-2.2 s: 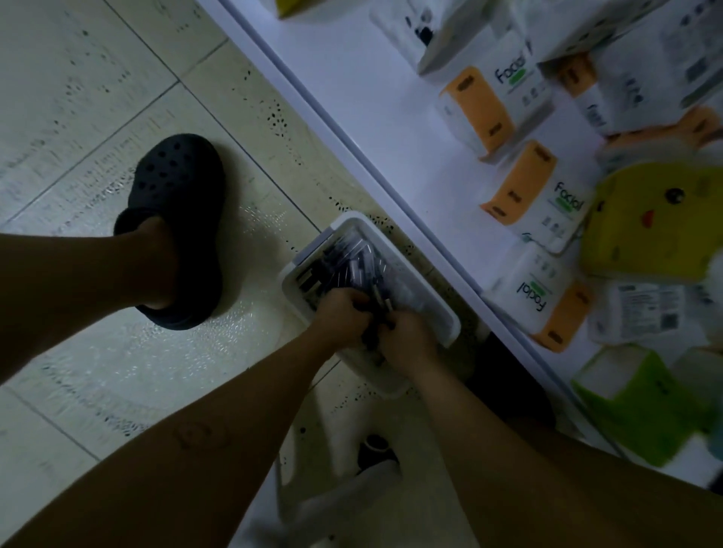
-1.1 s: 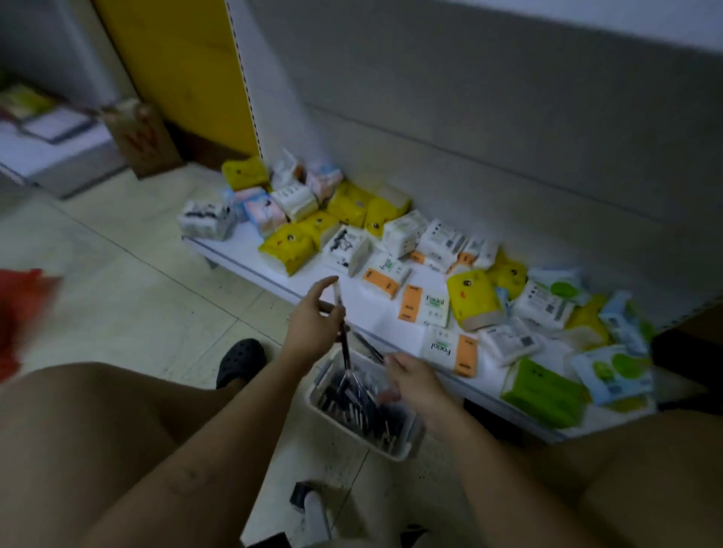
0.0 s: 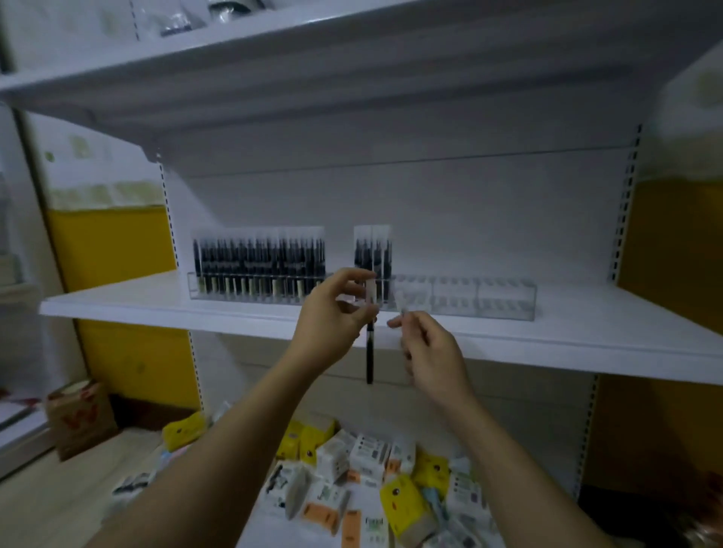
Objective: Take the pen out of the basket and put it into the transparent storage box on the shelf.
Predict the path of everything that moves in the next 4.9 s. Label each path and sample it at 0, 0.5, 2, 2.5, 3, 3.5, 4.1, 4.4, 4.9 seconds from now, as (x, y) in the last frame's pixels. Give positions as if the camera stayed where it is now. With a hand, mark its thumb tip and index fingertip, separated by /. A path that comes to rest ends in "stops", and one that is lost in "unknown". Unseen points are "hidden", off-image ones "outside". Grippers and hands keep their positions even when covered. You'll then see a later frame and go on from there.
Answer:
black pen with clear cap: (371, 333) (398, 248) (398, 253) (396, 260) stops
black pen with clear cap: (404, 322) (440, 248) (410, 257) (406, 262) stops
left hand: (378, 303)/(376, 274) (398, 216)/(391, 205) (407, 218)/(402, 212) (400, 209)/(400, 226) (394, 220)/(397, 199) (341, 345)/(340, 311) outside/(313, 518) outside outside
right hand: (403, 311)/(386, 323) (433, 222)/(423, 220) (411, 236)/(408, 212) (415, 240)/(403, 222) (404, 248)/(409, 211) (350, 326)/(355, 281) outside/(350, 536) outside outside

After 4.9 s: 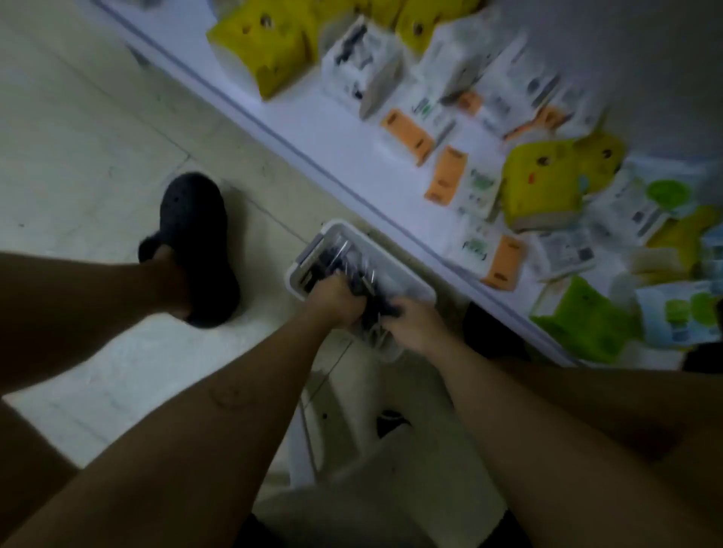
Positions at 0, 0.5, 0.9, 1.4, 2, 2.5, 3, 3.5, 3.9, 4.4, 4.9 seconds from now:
black pen with clear cap: hidden hidden hidden hidden (354, 268) (435, 180) (700, 45) hidden hidden hidden hidden
black pen with clear cap: hidden hidden hidden hidden (371, 267) (463, 242) outside hidden hidden hidden hidden
left hand: (361, 297)/(353, 294) (366, 301)/(367, 304) (357, 285)/(362, 288) (334, 250)/(338, 230) (344, 234)/(347, 258) (470, 164)/(469, 158) unknown
right hand: (382, 316)/(381, 313) (368, 297)/(358, 286) (365, 290)/(353, 296) (353, 261)/(361, 264) (360, 251)/(363, 249) (480, 206)/(515, 152) unknown

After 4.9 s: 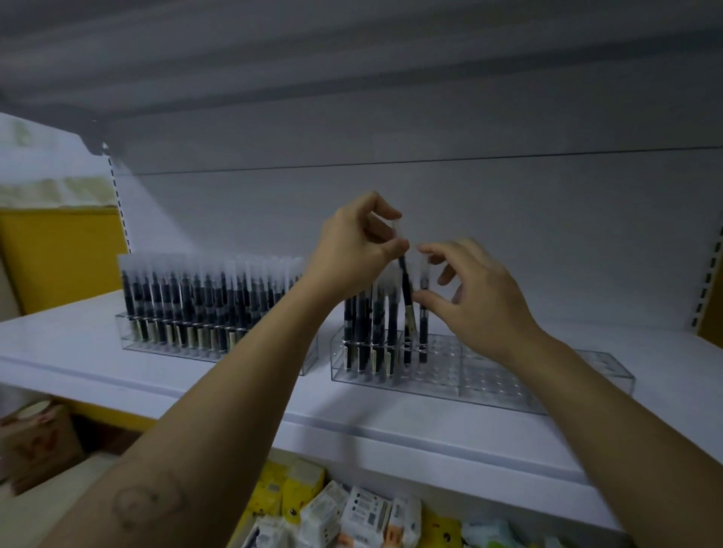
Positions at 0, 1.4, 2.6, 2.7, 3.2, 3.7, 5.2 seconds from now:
black pen with clear cap: (406, 282) (409, 315) (404, 328) stops
black pen with clear cap: (424, 310) (422, 326) stops
left hand: (409, 241)/(399, 221) (415, 251)/(410, 248) (384, 344)/(383, 277) (356, 389)/(350, 319) outside outside outside
right hand: (411, 291)/(418, 246) (423, 307)/(415, 253) (401, 354)/(411, 282) (369, 402)/(376, 329) outside outside outside

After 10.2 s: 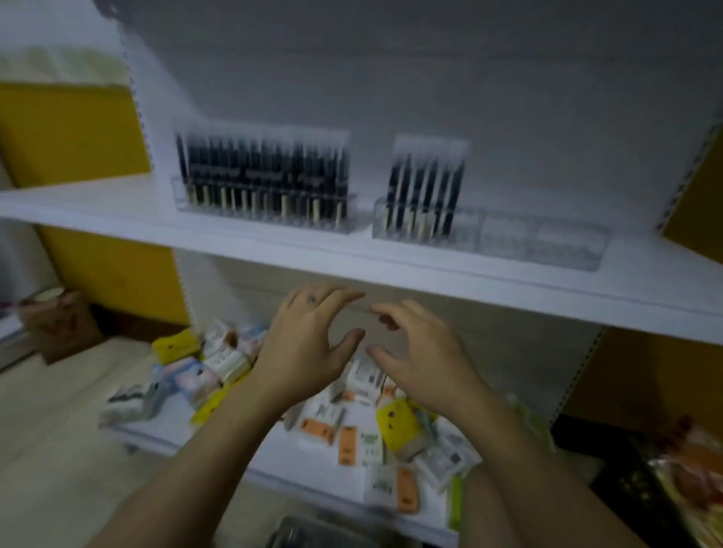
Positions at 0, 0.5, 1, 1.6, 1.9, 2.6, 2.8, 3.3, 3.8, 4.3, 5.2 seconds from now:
black pen with clear cap: hidden hidden hidden hidden hidden hidden hidden outside (310, 456) (392, 303) (513, 129)
black pen with clear cap: hidden hidden hidden hidden hidden hidden hidden (323, 542) (325, 437) (408, 302) (524, 138)
left hand: (363, 327)/(360, 292) (328, 469)/(316, 428) outside/(307, 520) outside outside outside outside (313, 540)/(307, 505) (313, 420)/(311, 400) (404, 266)/(407, 241) (532, 95)/(528, 75)
right hand: (365, 340)/(365, 301) (333, 484)/(342, 442) outside/(346, 541) outside outside outside outside outside (319, 431)/(320, 432) (399, 274)/(406, 229) (509, 116)/(533, 84)

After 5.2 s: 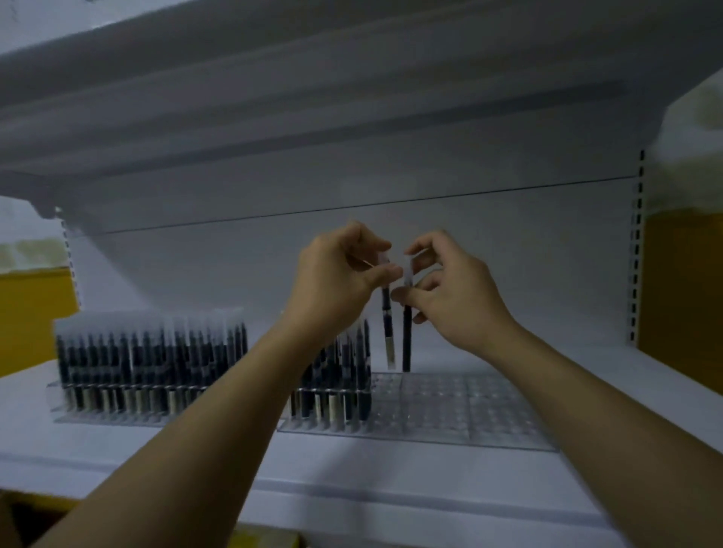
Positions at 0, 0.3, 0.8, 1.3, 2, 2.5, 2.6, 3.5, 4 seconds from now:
black pen with clear cap: (386, 311) (372, 314) (379, 341) (375, 351) (374, 356) (344, 383) (344, 383) hidden hidden
black pen with clear cap: (408, 313) (395, 315) (394, 342) (390, 341) (388, 355) (366, 379) (366, 379) hidden hidden
left hand: (402, 269)/(391, 251) (388, 276)/(377, 264) (401, 296)/(388, 291) (382, 307)/(377, 293) (379, 318)/(381, 285) (315, 411)/(311, 342) (279, 470)/(277, 392) outside outside
right hand: (390, 288)/(405, 254) (384, 290)/(400, 257) (381, 325)/(389, 286) (380, 323)/(387, 290) (379, 339)/(376, 300) (317, 442)/(328, 341) (280, 488)/(291, 381) outside outside

